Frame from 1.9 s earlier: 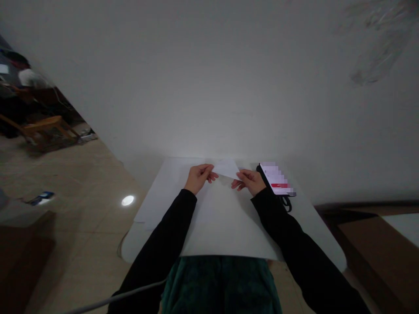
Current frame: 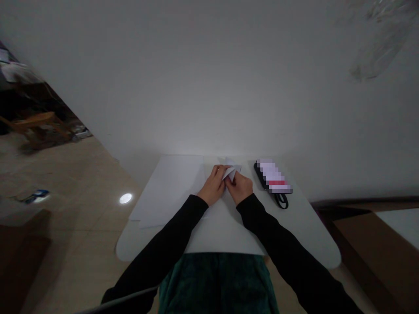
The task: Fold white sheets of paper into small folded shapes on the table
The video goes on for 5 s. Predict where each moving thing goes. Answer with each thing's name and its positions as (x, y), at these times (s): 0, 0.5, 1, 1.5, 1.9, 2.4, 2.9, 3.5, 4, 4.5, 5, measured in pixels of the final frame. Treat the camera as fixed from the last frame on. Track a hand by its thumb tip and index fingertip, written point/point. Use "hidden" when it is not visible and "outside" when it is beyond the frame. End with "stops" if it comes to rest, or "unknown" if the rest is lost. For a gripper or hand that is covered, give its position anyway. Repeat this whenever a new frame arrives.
white origami paper: (230, 173) (225, 175) (227, 175) (224, 169) (227, 171) (222, 173) (219, 186) (223, 181) (225, 179) (222, 182) (223, 179)
left hand: (223, 181)/(233, 167) (221, 170)/(227, 163) (222, 169)/(229, 164) (226, 178)/(224, 162) (226, 175)/(227, 169) (222, 173)/(215, 167) (222, 172)/(223, 175) (222, 171)/(222, 178) (223, 174)/(224, 167) (221, 178)/(220, 183) (217, 174)/(219, 174)
right hand: (226, 177)/(227, 178) (235, 173)/(234, 169) (240, 172)/(231, 171) (235, 173)/(229, 173) (234, 170)/(234, 168) (230, 174)/(227, 173) (224, 178)/(225, 176) (228, 174)/(227, 174) (228, 174)/(228, 175) (222, 182)/(225, 177) (222, 180)/(227, 169)

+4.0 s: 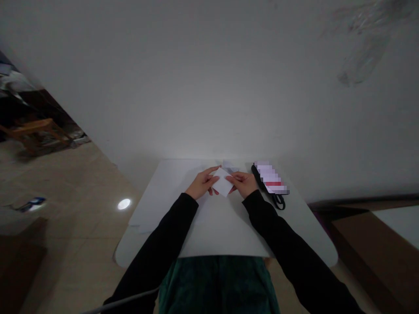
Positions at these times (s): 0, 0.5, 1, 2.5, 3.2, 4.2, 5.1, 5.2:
white origami paper: (223, 182) (220, 185) (221, 182) (218, 179) (221, 173) (218, 185) (217, 177) (218, 178)
left hand: (221, 178)/(222, 170) (219, 181)/(218, 186) (215, 177)/(217, 177) (217, 186)/(218, 175) (217, 183)/(216, 170) (211, 183)/(218, 176) (217, 186)/(219, 174) (217, 183)/(218, 175)
right hand: (226, 177)/(226, 178) (220, 185)/(223, 180) (220, 183)/(225, 172) (223, 190)/(222, 181) (224, 181)/(223, 176) (222, 198)/(219, 187) (225, 179)/(223, 178) (225, 178)/(224, 178)

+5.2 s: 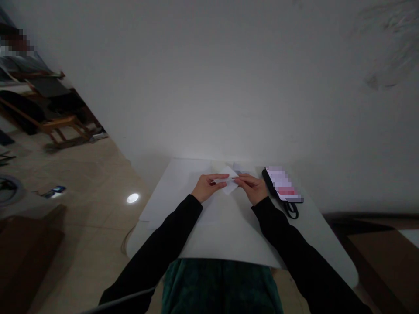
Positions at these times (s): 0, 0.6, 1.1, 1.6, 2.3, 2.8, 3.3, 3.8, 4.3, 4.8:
white origami paper: (228, 180) (228, 179) (227, 177) (227, 179) (226, 188) (225, 187) (224, 187) (223, 182) (222, 185) (219, 186)
left hand: (227, 185)/(228, 177) (224, 177)/(218, 180) (220, 174)/(219, 174) (220, 174)/(218, 174) (227, 184)/(224, 180) (228, 184)/(223, 182) (227, 184)/(222, 182) (225, 180)/(220, 178) (226, 182)/(220, 180) (224, 185)/(217, 182)
right hand: (236, 181)/(234, 180) (236, 177)/(239, 178) (237, 177)/(240, 178) (237, 177)/(242, 177) (234, 183)/(240, 180) (234, 184)/(239, 180) (234, 185)/(237, 180) (232, 183)/(239, 180) (232, 186)/(236, 185) (229, 191)/(234, 190)

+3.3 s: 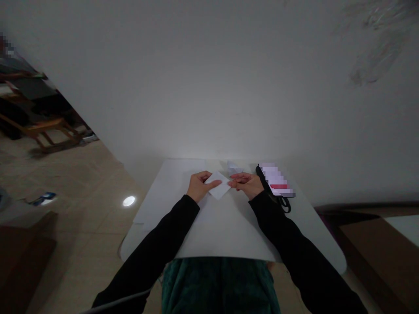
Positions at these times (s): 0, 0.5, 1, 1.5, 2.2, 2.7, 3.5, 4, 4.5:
right hand: (228, 183)/(231, 178) (226, 181)/(233, 177) (226, 184)/(230, 183) (223, 189)/(228, 188) (220, 195)/(227, 193) (224, 189)/(229, 188) (226, 182)/(229, 180) (225, 186)/(229, 182) (225, 187)/(228, 180)

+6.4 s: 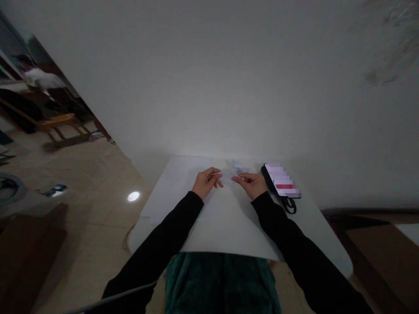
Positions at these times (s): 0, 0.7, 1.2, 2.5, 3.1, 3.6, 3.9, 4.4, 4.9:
white origami paper: (227, 177) (228, 169) (226, 170) (221, 171) (218, 172) (215, 173) (218, 175) (229, 172) (231, 171)
left hand: (222, 174)/(222, 174) (223, 175)/(219, 173) (223, 173)/(217, 173) (219, 164)/(219, 172) (209, 159)/(215, 171) (202, 158)/(211, 169) (212, 157)/(214, 170) (226, 162)/(225, 172) (231, 167)/(235, 170)
right hand: (233, 178)/(235, 178) (233, 178)/(235, 176) (234, 176)/(236, 176) (220, 178)/(219, 186) (216, 184)/(219, 196) (214, 182)/(218, 195) (216, 178)/(222, 189) (228, 169)/(232, 182) (233, 168)/(234, 173)

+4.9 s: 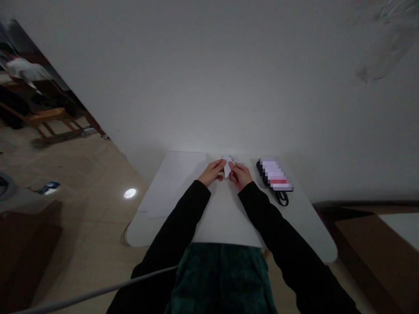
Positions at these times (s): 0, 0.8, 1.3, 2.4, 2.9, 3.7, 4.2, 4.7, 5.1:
left hand: (227, 162)/(231, 165) (232, 175)/(227, 163) (229, 175)/(228, 162) (228, 170)/(230, 158) (225, 167)/(227, 162) (220, 165)/(220, 161) (225, 167)/(220, 162) (228, 177)/(227, 161) (226, 169)/(224, 171)
right hand: (229, 163)/(230, 169) (225, 168)/(229, 165) (224, 171)/(228, 163) (226, 168)/(230, 162) (223, 171)/(225, 164) (229, 166)/(229, 164) (226, 168)/(226, 168) (225, 171)/(227, 170) (227, 167)/(229, 168)

